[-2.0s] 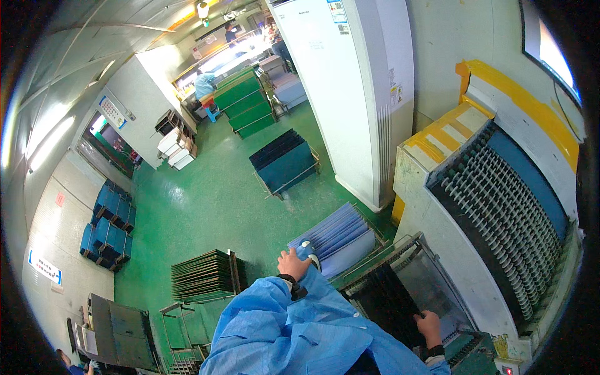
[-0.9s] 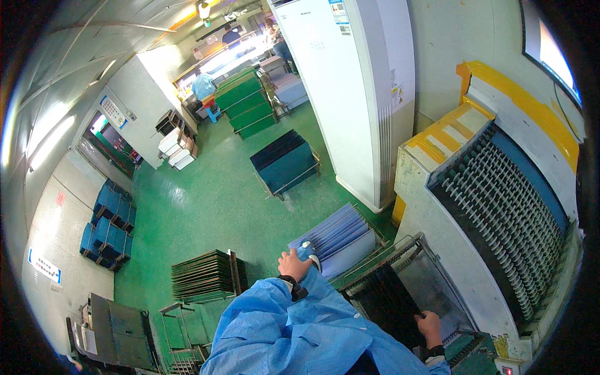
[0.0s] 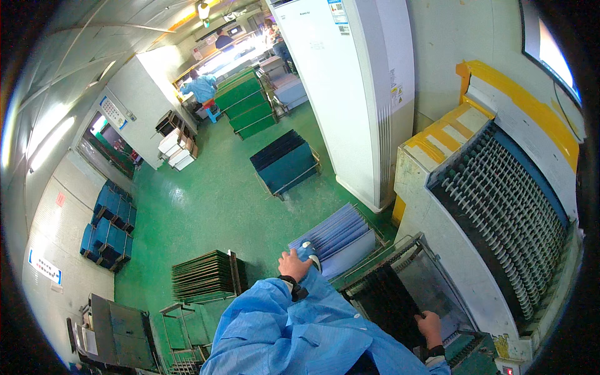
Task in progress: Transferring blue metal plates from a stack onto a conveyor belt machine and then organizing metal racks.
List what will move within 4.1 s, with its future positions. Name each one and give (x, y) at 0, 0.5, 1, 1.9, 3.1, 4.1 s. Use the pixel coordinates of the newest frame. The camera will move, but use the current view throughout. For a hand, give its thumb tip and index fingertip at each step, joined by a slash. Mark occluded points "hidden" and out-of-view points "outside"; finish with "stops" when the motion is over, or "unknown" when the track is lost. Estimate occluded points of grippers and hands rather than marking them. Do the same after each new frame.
blue metal plate: (394, 302) (394, 302) (394, 302) (395, 302) (396, 302) (513, 239)
right hand: (416, 317)/(421, 315) (416, 317)/(421, 315) (416, 317)/(422, 316) (416, 317)/(422, 314) (425, 320)/(433, 320) (533, 289)/(532, 289)

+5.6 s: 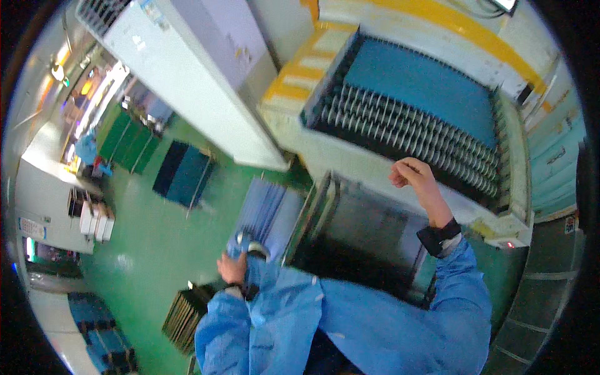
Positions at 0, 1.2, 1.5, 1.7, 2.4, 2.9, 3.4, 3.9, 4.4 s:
right hand: (401, 165)/(394, 169) (381, 255)/(382, 248) stops

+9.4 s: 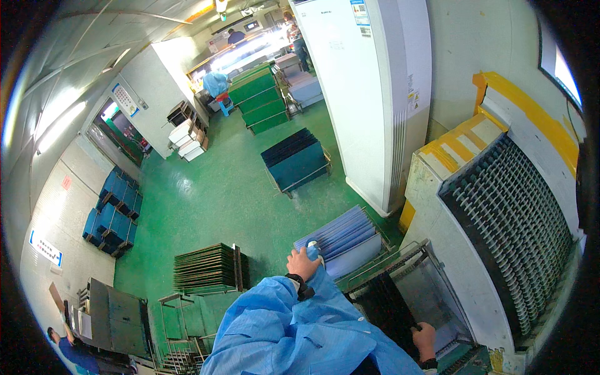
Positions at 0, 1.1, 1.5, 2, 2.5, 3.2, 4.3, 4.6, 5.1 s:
blue metal plate: (389, 310) (390, 310) (388, 311) (392, 311) (437, 304) (495, 252) (526, 229) (542, 210) (542, 210)
right hand: (411, 330)/(417, 327) (413, 329)/(418, 326) (412, 330)/(418, 327) (420, 333)/(427, 328) (467, 334)/(478, 327) (524, 292)/(526, 284) (510, 267)/(511, 266) (527, 263)/(523, 259) (516, 259)/(526, 253)

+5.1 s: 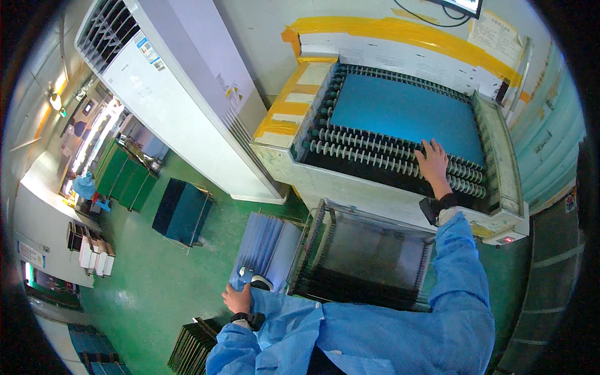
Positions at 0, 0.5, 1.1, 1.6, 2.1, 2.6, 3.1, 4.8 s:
right hand: (417, 153)/(425, 140) (418, 138)/(423, 126) (386, 213)/(383, 207) (368, 278)/(370, 276) (369, 279)/(373, 275) stops

